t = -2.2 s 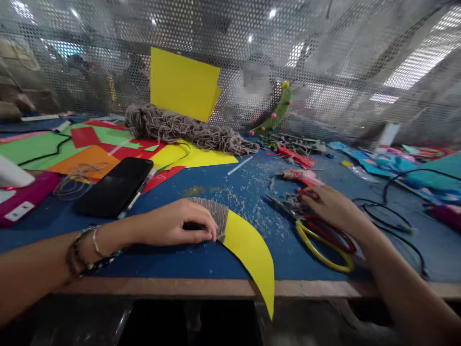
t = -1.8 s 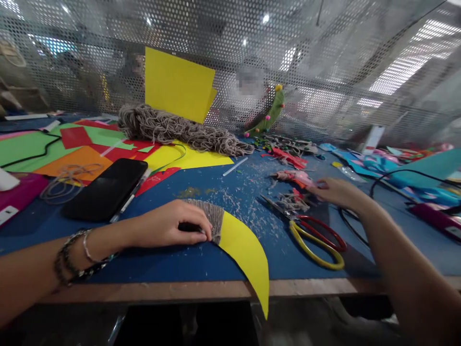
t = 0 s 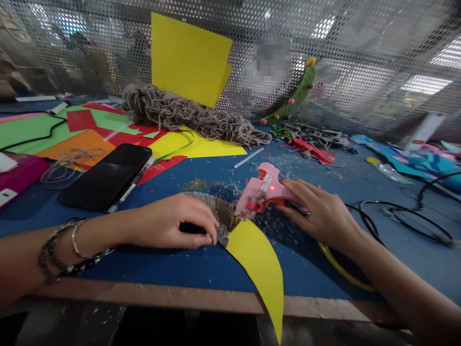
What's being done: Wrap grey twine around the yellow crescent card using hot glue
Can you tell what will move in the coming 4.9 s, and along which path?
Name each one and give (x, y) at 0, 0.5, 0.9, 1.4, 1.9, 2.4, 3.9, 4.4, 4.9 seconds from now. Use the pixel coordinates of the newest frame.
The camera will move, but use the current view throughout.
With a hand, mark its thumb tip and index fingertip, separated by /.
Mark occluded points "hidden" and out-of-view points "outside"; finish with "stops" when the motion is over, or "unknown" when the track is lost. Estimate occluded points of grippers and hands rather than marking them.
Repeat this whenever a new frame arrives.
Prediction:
pink hot glue gun: (268, 190) (271, 185) (273, 181) (288, 168) (309, 168) (331, 180) stops
left hand: (212, 240)/(214, 249) (211, 239)/(213, 248) (212, 239)/(215, 247) (212, 239)/(217, 247) (223, 215)/(220, 227) (220, 203)/(213, 218) (215, 282)/(230, 250) (221, 272)/(230, 240) (213, 299)/(227, 251)
right hand: (277, 202)/(274, 185) (280, 196)/(277, 179) (282, 193)/(279, 177) (292, 183)/(297, 171) (295, 182)/(294, 176) (221, 207)/(216, 211) (232, 199)/(241, 205) stops

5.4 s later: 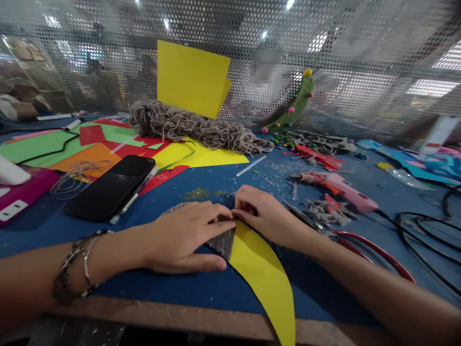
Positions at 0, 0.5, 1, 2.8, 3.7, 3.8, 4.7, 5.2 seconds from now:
yellow crescent card partly wrapped in grey twine: (238, 242) (238, 242) (238, 242) (238, 242) (240, 241) (240, 241) (224, 228) (221, 228)
left hand: (230, 270)/(238, 225) (223, 307)/(233, 246) (221, 321)/(230, 261) unknown
right hand: (235, 210)/(244, 216) (234, 209)/(243, 216) (234, 209)/(243, 215) (236, 210)/(246, 215) (240, 188)/(248, 208) (244, 182)/(245, 208) (316, 178)/(327, 177) (329, 189)/(340, 183)

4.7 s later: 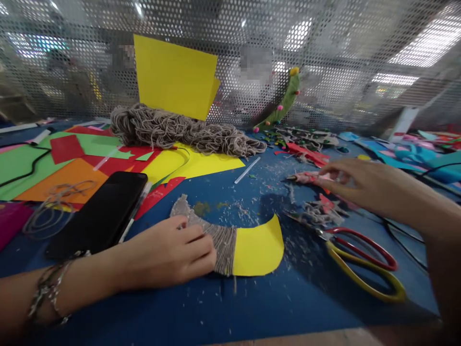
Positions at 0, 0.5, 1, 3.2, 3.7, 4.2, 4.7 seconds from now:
yellow crescent card partly wrapped in grey twine: (232, 250) (229, 249) (226, 226) stops
pink hot glue gun: (321, 180) (326, 182) (338, 158) (263, 202) (273, 191) (316, 176) (296, 185)
left hand: (204, 250)/(206, 253) (207, 302)/(224, 280) (200, 234)/(216, 234) (216, 264)/(221, 260) (213, 264)/(220, 264) (201, 250)/(216, 236) (198, 249)/(213, 239)
right hand: (312, 182)/(321, 179) (321, 186)/(330, 180) (331, 173)/(353, 175) (274, 213)/(267, 191) (279, 204)/(284, 194) (315, 185)/(330, 187) (238, 255)/(234, 263)

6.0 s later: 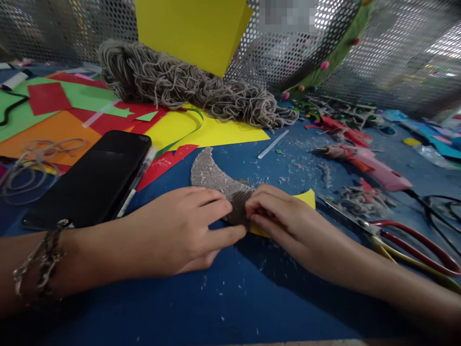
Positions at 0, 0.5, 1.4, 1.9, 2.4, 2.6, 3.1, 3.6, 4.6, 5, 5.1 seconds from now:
left hand: (219, 238)/(242, 230) (227, 248)/(249, 235) (227, 252)/(244, 235) (230, 250)/(243, 235) (227, 250)/(246, 236) (229, 249)/(245, 234) (228, 249)/(244, 235) (228, 249)/(244, 234) (227, 259)/(252, 224) (227, 248)/(253, 215) (225, 243)/(257, 209)
right hand: (252, 209)/(253, 223) (258, 209)/(258, 224) (273, 227)/(259, 232) (267, 227)/(254, 231) (268, 215)/(262, 221) (263, 227)/(260, 233) (263, 221)/(255, 229) (262, 225)/(255, 233) (283, 205)/(295, 216) (299, 198)/(311, 215) (293, 198)/(305, 204)

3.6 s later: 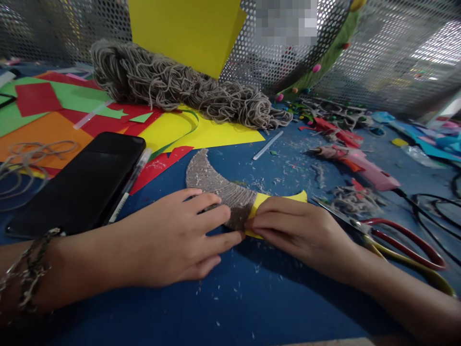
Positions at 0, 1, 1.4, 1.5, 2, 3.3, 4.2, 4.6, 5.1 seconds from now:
bundle of grey twine: (185, 86) (185, 86) (185, 86) (185, 86) (185, 86) (185, 86) (185, 86) (208, 85) (214, 89)
left hand: (223, 252)/(240, 236) (223, 261)/(247, 226) (222, 251)/(248, 217) (221, 246)/(252, 210) (217, 239)/(251, 206) (208, 242)/(202, 252) (238, 132)/(204, 153) (214, 76)/(219, 49) (261, 46)/(258, 47)
right hand: (257, 227)/(250, 234) (277, 206)/(289, 217) (293, 199)/(305, 216) (287, 200)/(299, 205) (279, 201)/(300, 214) (292, 164)/(307, 170) (259, 95)/(253, 93) (243, 60)/(237, 57) outside

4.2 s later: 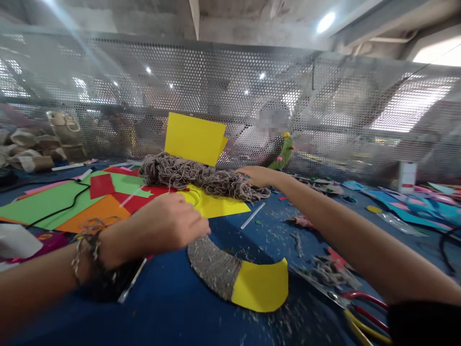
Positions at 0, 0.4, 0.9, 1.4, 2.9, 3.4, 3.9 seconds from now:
bundle of grey twine: (200, 177) (204, 178) (207, 180) (205, 177) (206, 185) (210, 178) (206, 180)
left hand: (207, 225)/(195, 231) (205, 181)/(207, 169) (229, 165)/(230, 163) (226, 148)/(227, 147) (222, 171)/(221, 166) (211, 162)/(210, 158) (214, 159)/(215, 160)
right hand: (236, 183)/(233, 181) (223, 167)/(220, 164) (235, 150)/(231, 148) (226, 174)/(224, 171) unknown

